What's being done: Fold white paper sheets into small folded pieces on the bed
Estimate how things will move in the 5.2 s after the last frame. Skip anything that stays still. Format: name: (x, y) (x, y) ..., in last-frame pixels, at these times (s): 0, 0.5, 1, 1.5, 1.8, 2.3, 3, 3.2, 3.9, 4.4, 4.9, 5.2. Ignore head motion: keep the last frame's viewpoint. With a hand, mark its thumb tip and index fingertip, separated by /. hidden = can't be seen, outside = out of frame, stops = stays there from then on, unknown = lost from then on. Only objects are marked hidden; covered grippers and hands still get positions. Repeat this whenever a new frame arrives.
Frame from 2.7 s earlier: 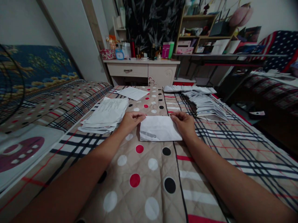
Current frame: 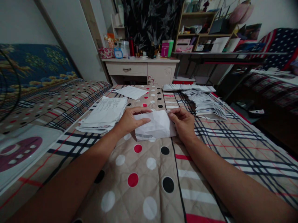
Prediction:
white folded paper sheet: (156, 125) (155, 125) (154, 123) (156, 124) (157, 129) (158, 129) (164, 128) (149, 131) (150, 124) (154, 120) (155, 122) (153, 124)
left hand: (150, 120)/(151, 112) (149, 117)/(147, 118) (145, 110)/(144, 113) (145, 113)/(142, 110) (143, 119)/(143, 118) (151, 126)/(152, 124) (147, 137)/(153, 124) (146, 140)/(153, 123) (144, 118)/(144, 113) (148, 112)/(150, 116) (146, 125)/(152, 120) (144, 122)/(146, 124)
right hand: (169, 114)/(170, 114) (169, 114)/(170, 114) (172, 112)/(172, 115) (172, 112)/(175, 113) (169, 117)/(171, 116) (170, 120)/(169, 119) (136, 138)/(143, 118) (152, 132)/(156, 119) (159, 126)/(157, 117) (168, 125)/(159, 120) (164, 126)/(159, 121) (166, 125)/(158, 123)

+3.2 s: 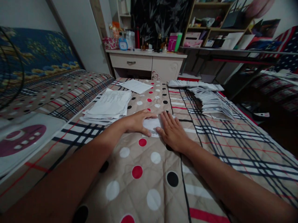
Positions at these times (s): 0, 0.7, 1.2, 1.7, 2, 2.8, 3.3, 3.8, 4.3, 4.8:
white folded paper sheet: (153, 126) (155, 119) (159, 115) (160, 118) (158, 119) (156, 111) (159, 111) (160, 111) (159, 111) (159, 114)
left hand: (150, 135)/(157, 118) (148, 112)/(148, 108) (153, 106)/(155, 111) (150, 120)/(156, 116) (149, 117)/(150, 119) (151, 115)/(143, 118) (151, 117)/(151, 114) (153, 117)/(155, 113) (157, 113)/(153, 114) (156, 110)/(152, 114)
right hand: (156, 127)/(160, 115) (164, 122)/(163, 112) (172, 122)/(163, 116) (169, 122)/(163, 117) (171, 122)/(162, 119) (165, 114)/(168, 117) (169, 116)/(167, 115) (168, 117)/(166, 113) (166, 113)/(171, 122) (167, 113)/(172, 119)

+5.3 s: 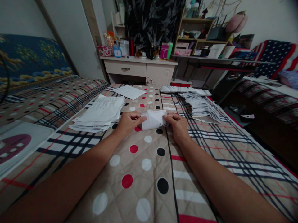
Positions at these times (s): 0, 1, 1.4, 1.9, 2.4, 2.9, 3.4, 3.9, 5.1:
white folded paper sheet: (153, 120) (154, 122) (155, 123) (153, 124) (153, 127) (151, 128) (152, 129) (157, 127) (151, 126)
left hand: (147, 118)/(144, 122) (147, 118)/(144, 120) (148, 119)/(144, 119) (147, 116)/(144, 117) (146, 119)/(141, 120) (143, 123)/(146, 124) (151, 136)/(152, 127) (145, 132)/(148, 124) (148, 128)/(150, 127)
right hand: (164, 116)/(166, 120) (164, 115)/(166, 116) (165, 115)/(167, 117) (163, 116)/(167, 119) (163, 119)/(166, 121) (163, 123)/(162, 122) (164, 123)/(162, 122) (127, 141)/(137, 116) (155, 131)/(150, 123)

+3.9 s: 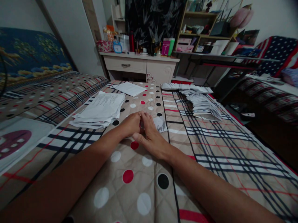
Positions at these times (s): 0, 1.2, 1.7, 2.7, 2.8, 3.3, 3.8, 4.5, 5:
white folded paper sheet: (158, 124) (152, 122) (154, 124) (161, 114) (156, 118) (148, 114) (154, 111) (155, 111) (152, 110)
left hand: (145, 129)/(148, 121) (148, 124)/(150, 124) (150, 118)/(148, 117) (136, 100)/(135, 110) (138, 100)/(141, 109) (150, 114)/(148, 114) (153, 119)/(147, 124) (146, 111)/(143, 118) (145, 109)/(143, 116)
right hand: (127, 137)/(138, 112) (156, 127)/(151, 120) (161, 115)/(162, 118) (170, 111)/(169, 114) (168, 111)/(167, 115) (155, 117)/(160, 124) (164, 112)/(166, 122) (164, 111)/(166, 122) (155, 116)/(157, 126)

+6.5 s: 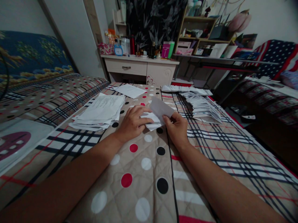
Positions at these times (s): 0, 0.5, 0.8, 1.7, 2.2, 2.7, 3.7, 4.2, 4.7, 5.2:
white folded paper sheet: (157, 115) (157, 116) (155, 115) (155, 116) (155, 116) (153, 116) stops
left hand: (144, 122)/(153, 121) (145, 124)/(149, 127) (146, 124)/(149, 125) (146, 123)/(150, 123) (143, 122)/(148, 123) (146, 123)/(148, 122) (148, 126)/(149, 123) (149, 127)/(151, 124) (146, 125)/(150, 124) (142, 122)/(149, 124)
right hand: (165, 116)/(164, 119) (166, 118)/(173, 109) (167, 123)/(161, 120) (158, 124)/(160, 124) (167, 121)/(162, 116) (164, 121)/(159, 115) (157, 124)/(159, 120) (158, 122)/(159, 121) (157, 123)/(155, 123) (156, 127)/(152, 127)

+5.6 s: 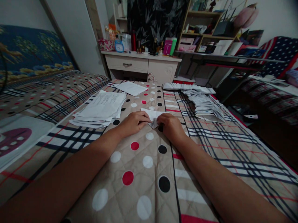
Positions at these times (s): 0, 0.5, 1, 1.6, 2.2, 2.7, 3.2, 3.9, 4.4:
white folded paper sheet: (154, 117) (155, 116) (153, 117) (155, 116) (156, 118) (156, 118) (156, 117) (160, 111) (157, 119)
left hand: (146, 122)/(153, 123) (149, 124)/(153, 118) (148, 119)/(148, 113) (152, 121)/(153, 110) (153, 120)/(152, 117) (152, 119)/(152, 114) (151, 120)/(151, 109) (149, 106)/(151, 109) (144, 119)/(151, 120)
right hand: (163, 124)/(156, 125) (147, 134)/(153, 119) (158, 119)/(164, 109) (158, 120)/(162, 110) (164, 119)/(160, 118) (162, 118)/(165, 112) (162, 119)/(165, 109) (172, 113)/(168, 113) (167, 123)/(163, 121)

